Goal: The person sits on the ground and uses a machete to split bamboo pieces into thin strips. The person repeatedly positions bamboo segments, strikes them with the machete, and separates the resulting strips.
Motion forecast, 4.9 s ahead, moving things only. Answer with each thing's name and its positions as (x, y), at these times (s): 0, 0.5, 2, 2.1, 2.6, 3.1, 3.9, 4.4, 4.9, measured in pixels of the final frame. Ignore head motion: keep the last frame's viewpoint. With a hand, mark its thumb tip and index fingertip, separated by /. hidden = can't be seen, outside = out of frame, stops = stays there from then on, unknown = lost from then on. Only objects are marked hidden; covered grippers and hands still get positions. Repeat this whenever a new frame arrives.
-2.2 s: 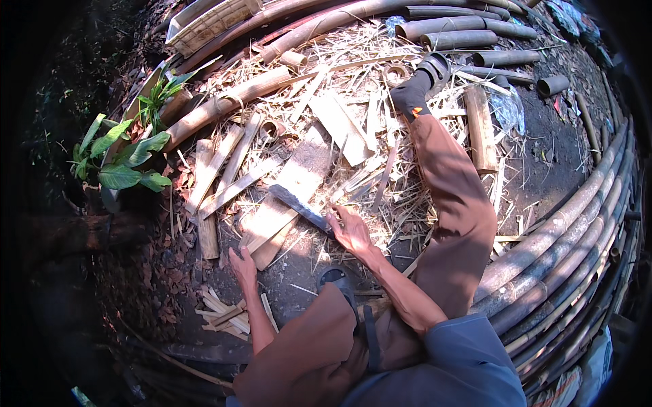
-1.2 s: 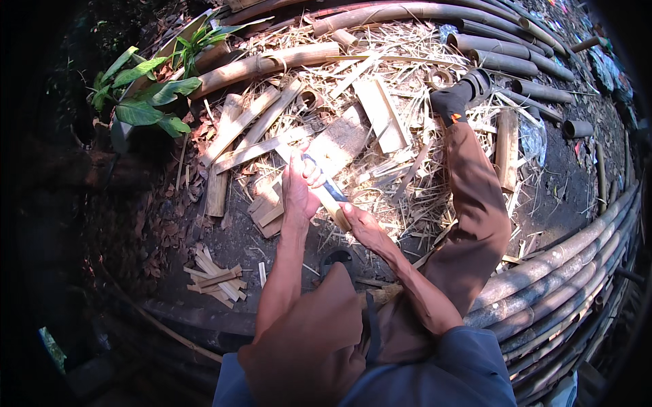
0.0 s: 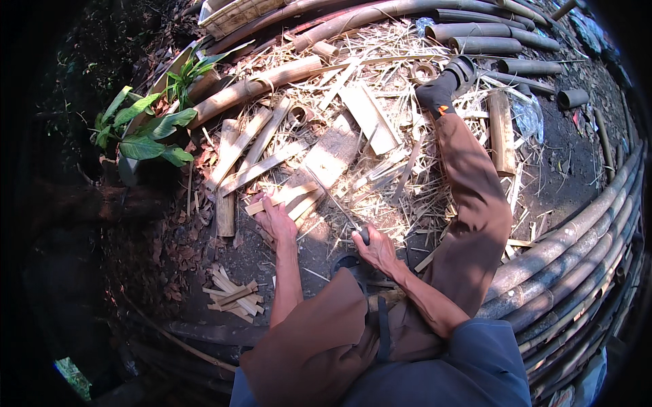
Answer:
machete: (339, 207) (316, 207) (341, 193) (332, 200) (313, 205) (311, 196) (320, 198) (320, 197) (334, 177)
flat pale bamboo strip: (283, 197) (292, 200) (316, 201) (308, 213) (292, 195) (293, 187) (295, 187) (294, 184) (305, 209)
left hand: (264, 196)/(259, 194) (272, 202)/(289, 202) (315, 203)/(316, 205) (305, 212)/(308, 217) (264, 206)/(277, 204) (265, 191)/(277, 193) (265, 188)/(277, 189) (268, 187)/(283, 191) (259, 229)/(277, 221)
right hand: (356, 236)/(364, 229) (337, 229)/(349, 226) (359, 220)/(368, 223) (353, 223)/(364, 226) (336, 232)/(348, 230) (334, 223)/(346, 222) (339, 220)/(350, 225) (344, 220)/(354, 226) (359, 181)/(344, 181)

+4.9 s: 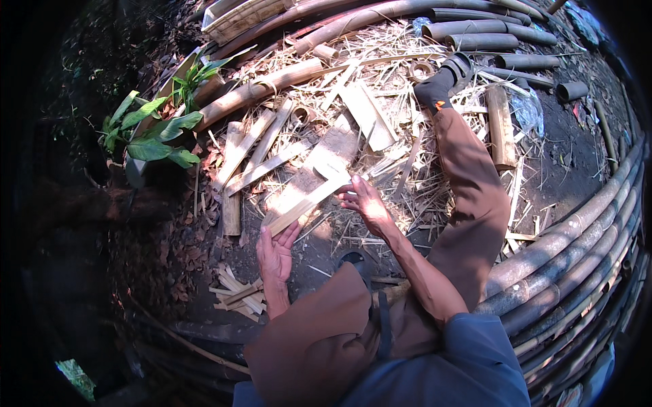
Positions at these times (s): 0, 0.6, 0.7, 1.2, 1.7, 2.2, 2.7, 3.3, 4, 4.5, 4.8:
machete: (334, 175) (348, 184) (341, 185) (353, 190) (359, 184) (360, 194) (331, 208) (338, 194) (337, 199) (351, 177) (323, 155)
flat pale bamboo strip: (306, 206) (354, 217) (349, 221) (244, 297) (244, 297) hidden hidden hidden hidden hidden hidden
flat pale bamboo strip: (301, 215) (301, 215) (301, 215) (301, 215) (301, 215) (305, 200) (302, 221) (299, 193) (294, 188) (294, 177) (315, 178)
left hand: (261, 226)/(278, 218) (346, 226)/(343, 246) (343, 231)/(340, 251) (255, 297)/(263, 293) (295, 294)/(281, 294) (302, 211)/(294, 207) (300, 209)/(305, 215) (271, 202)/(278, 200) (269, 191)/(260, 185) (301, 178)/(300, 174) (325, 180)/(321, 179)
right hand: (357, 176)/(344, 178) (364, 189)/(371, 194) (355, 195)/(362, 200) (379, 209)/(379, 202) (385, 214)/(390, 203) (374, 227)/(379, 216) (353, 233)/(365, 228) (352, 214)/(360, 218) (349, 225)/(356, 228) (362, 213)/(365, 195) (336, 189)/(332, 178)

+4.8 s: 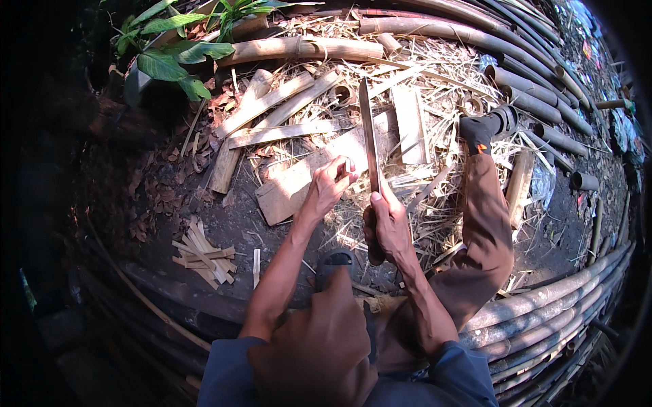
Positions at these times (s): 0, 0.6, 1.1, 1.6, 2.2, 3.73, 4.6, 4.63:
machete: (371, 153) (364, 158) (364, 157) (349, 148) (353, 151) (345, 134) (339, 118) (343, 126)
left hand: (352, 174)/(348, 171) (356, 179)/(356, 171) (355, 177)/(355, 170) (352, 178)/(352, 175) (351, 178)/(356, 167) (342, 197)/(330, 167) (308, 218)/(308, 212) (311, 216)/(311, 210)
right hand: (374, 194)/(368, 179) (375, 188)/(369, 204) (376, 188)/(366, 206) (361, 196)/(364, 177) (369, 190)/(356, 206) (355, 185)/(354, 171) (347, 195)/(348, 172) (349, 193)/(352, 171)

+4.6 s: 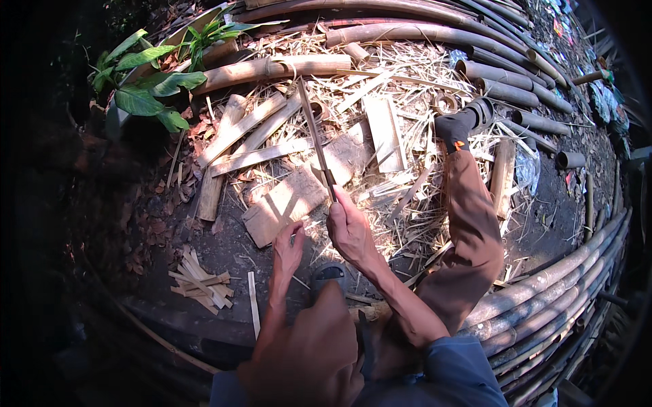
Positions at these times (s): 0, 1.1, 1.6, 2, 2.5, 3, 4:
machete: (317, 142) (305, 178) (317, 182) (315, 173) (294, 181) (326, 192) (321, 197)
flat pale bamboo strip: (322, 178) (309, 183) (323, 188) stops
left hand: (299, 232)/(299, 226) (297, 174)/(298, 190) (300, 184)/(301, 192) (283, 181)/(291, 191) (294, 185)/(299, 196) (283, 180)/(290, 191) (268, 180)/(277, 190)
right hand: (330, 207)/(331, 185) (320, 216)/(332, 200) (328, 217)/(332, 219) (322, 216)/(324, 216) (322, 217)/(326, 218) (336, 215)/(342, 222) (336, 228)/(344, 234)

